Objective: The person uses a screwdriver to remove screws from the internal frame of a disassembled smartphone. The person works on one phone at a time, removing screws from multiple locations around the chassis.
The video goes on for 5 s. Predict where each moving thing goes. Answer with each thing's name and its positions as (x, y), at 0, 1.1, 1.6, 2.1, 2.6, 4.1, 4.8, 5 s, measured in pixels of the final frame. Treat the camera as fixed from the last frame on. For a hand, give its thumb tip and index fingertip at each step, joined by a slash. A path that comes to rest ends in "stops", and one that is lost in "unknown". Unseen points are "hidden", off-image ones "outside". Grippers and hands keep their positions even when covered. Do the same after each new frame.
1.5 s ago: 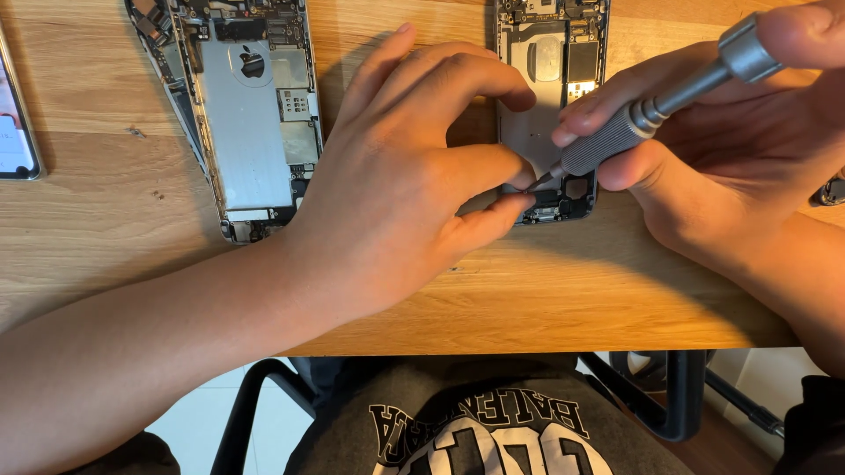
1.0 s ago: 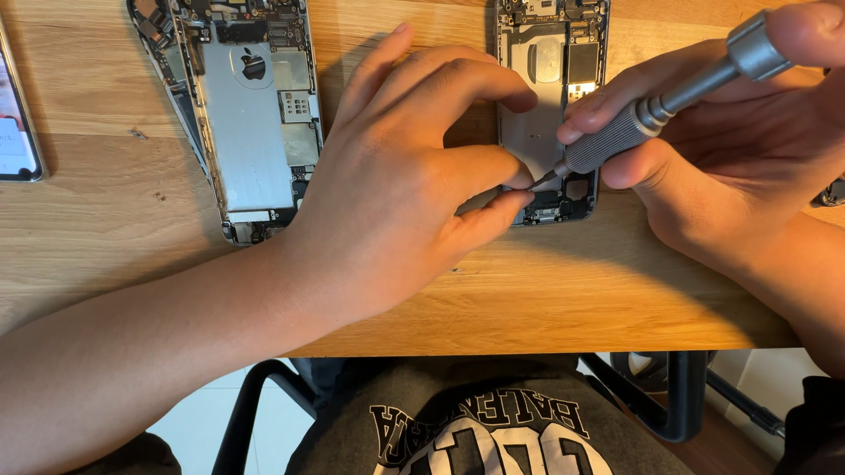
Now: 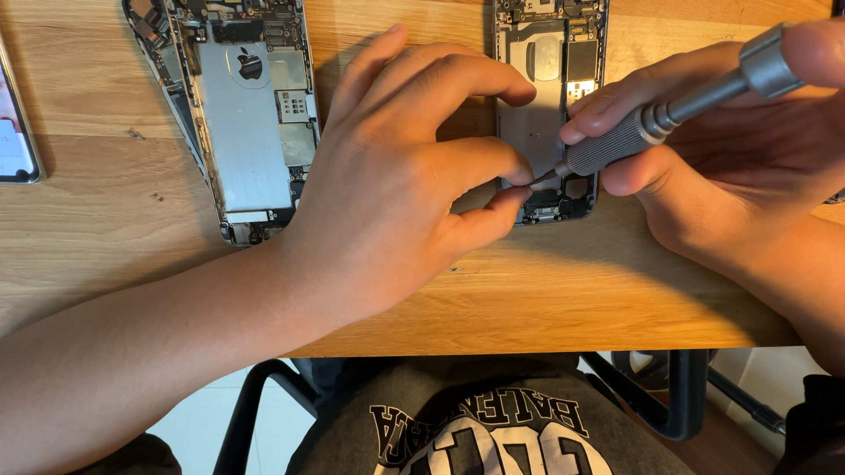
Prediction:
silver precision screwdriver: (660, 119) (631, 203) (625, 207) (619, 226) (617, 237) (647, 91) (701, 94) (699, 91)
left hand: (523, 185)/(504, 186) (520, 191)/(504, 221) (520, 185)/(500, 221) (524, 215)/(486, 222) (515, 173)/(507, 215) (499, 151)/(486, 165) (527, 193)/(525, 176) (539, 187)/(524, 184)
right hand: (621, 162)/(717, 34) (681, 208)/(593, 201) (688, 207)/(588, 207) (672, 246)/(577, 218) (644, 288)/(688, 257) (600, 108)/(745, 29) (659, 140)/(643, 103) (657, 140)/(676, 74)

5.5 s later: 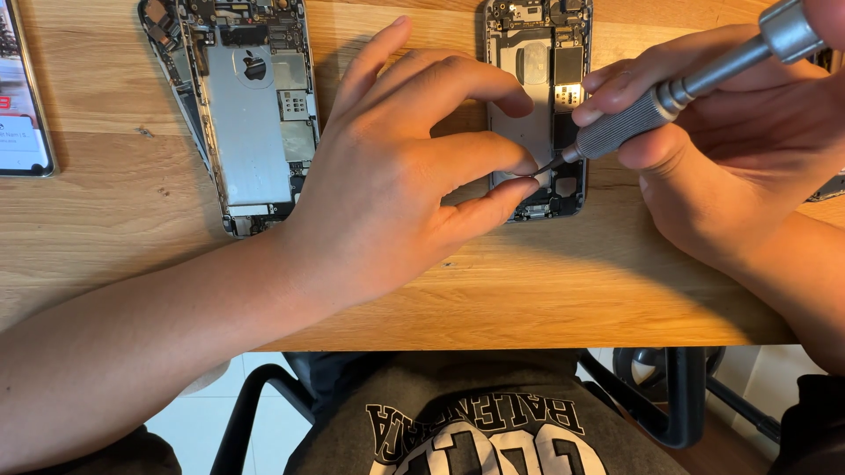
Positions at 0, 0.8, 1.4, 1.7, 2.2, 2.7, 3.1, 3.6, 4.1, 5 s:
silver precision screwdriver: (675, 94) (670, 116) (683, 118) (691, 113) (607, 114) (580, 101) (586, 102) (641, 74) (648, 82) (658, 95)
left hand: (532, 182)/(519, 173) (532, 178)/(521, 150) (532, 178)/(519, 173) (532, 188)/(522, 176) (490, 130)/(488, 138) (487, 125)/(478, 125) (496, 136)/(494, 131) (509, 169)/(501, 157) (512, 159)/(501, 159) (520, 178)/(503, 159)
right hand: (641, 141)/outside (634, 157)/(790, 26) (648, 158)/(682, 78) (659, 162)/(638, 112) (576, 151)/(676, 54) (552, 130)/(660, 25) (559, 130)/(669, 30) (604, 119)/(594, 83) (616, 126)/(613, 76) (621, 131)/(641, 92)

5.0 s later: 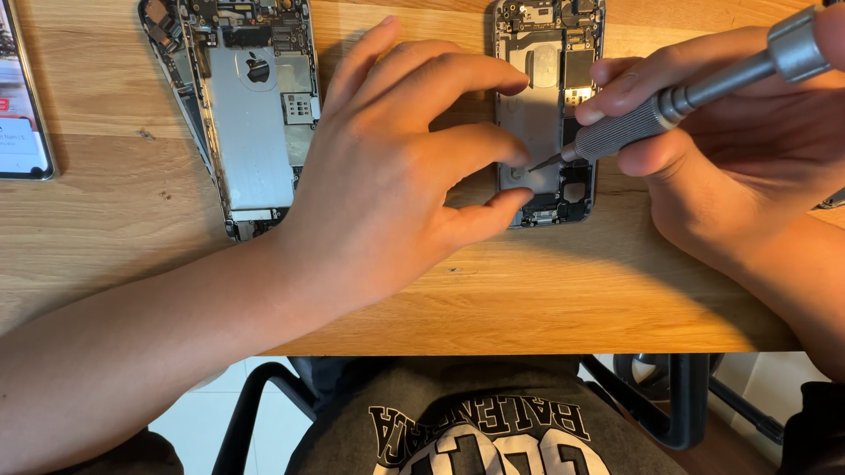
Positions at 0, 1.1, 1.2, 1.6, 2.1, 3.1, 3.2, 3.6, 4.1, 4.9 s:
silver precision screwdriver: (676, 103) outside outside (706, 7) (652, 45) (628, 75) (628, 81) (644, 64) (630, 87) (697, 26)
opened smartphone chassis with covered logo: (548, 110) (558, 104) (560, 111) (578, 168) stops
left hand: (530, 186)/(513, 166) (518, 194)/(507, 199) (516, 203)/(506, 205) (529, 241)/(514, 253) (524, 215)/(498, 262) (525, 215)/(505, 258) (522, 215)/(501, 262) (525, 217)/(507, 258) stops
right hand: (637, 139)/(657, 99) (703, 6)/outside (700, 6)/outside (648, 44)/outside (635, 72)/outside (635, 116)/(662, 67) (599, 116)/(709, 37) (607, 64)/(728, 16) (584, 132)/(703, 59) (643, 28)/(683, 37)

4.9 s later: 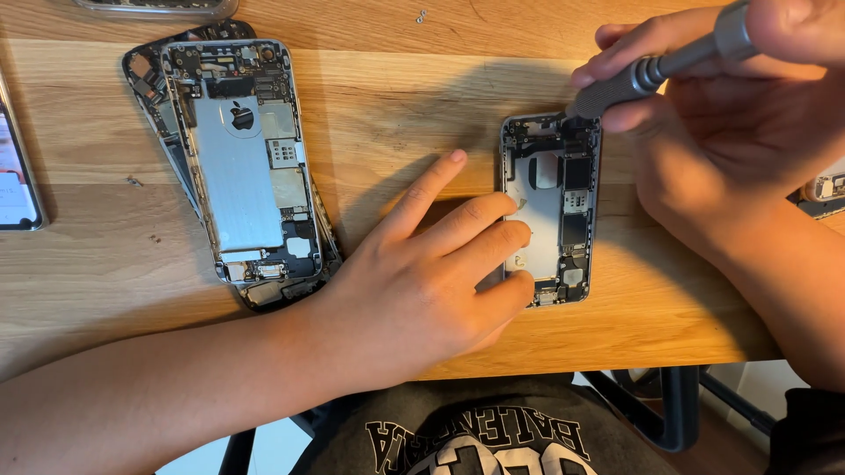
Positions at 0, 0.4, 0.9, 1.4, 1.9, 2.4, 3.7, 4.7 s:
silver precision screwdriver: (650, 73) (618, 78) (648, 83) (584, 175) (609, 170) (615, 178) (612, 182) (617, 186)
opened smartphone chassis with covered logo: (548, 210) (546, 210) (538, 192) (535, 180) stops
left hand: (497, 256)/(482, 294) (502, 259)/(480, 293) (496, 259)/(486, 273) (477, 222)/(466, 239) (490, 228)/(483, 228) (505, 237)/(496, 230) (504, 229)/(499, 231) (502, 229)/(497, 231)
right hand: (601, 72)/(638, 82) (588, 96)/(703, 10) (616, 112)/(734, 17) (575, 215)/(631, 143) (594, 196)/(699, 120) (603, 214)/(709, 122) (599, 219)/(693, 128) (604, 217)/(693, 132)

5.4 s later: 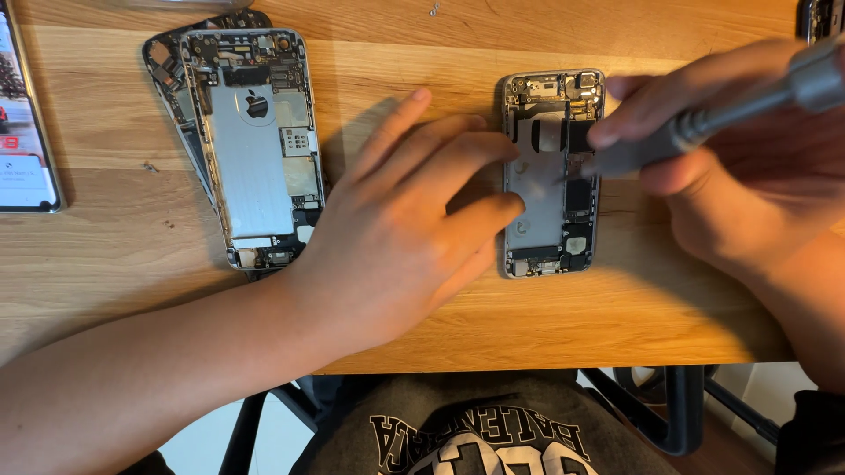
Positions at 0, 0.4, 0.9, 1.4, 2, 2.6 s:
silver precision screwdriver: (692, 127) (665, 79) (630, 58) (614, 79) (600, 95) (614, 98)
opened smartphone chassis with covered logo: (552, 173) (556, 184) (568, 211) stops
left hand: (496, 226)/(513, 208) (493, 236)/(482, 238) (501, 264)/(491, 258) (502, 238)/(490, 253) stops
right hand: (666, 167)/(639, 136) (658, 84)/(804, 10) (612, 77)/outside (591, 98)/(683, 15) (573, 116)/(656, 51) (574, 168)/(681, 75)

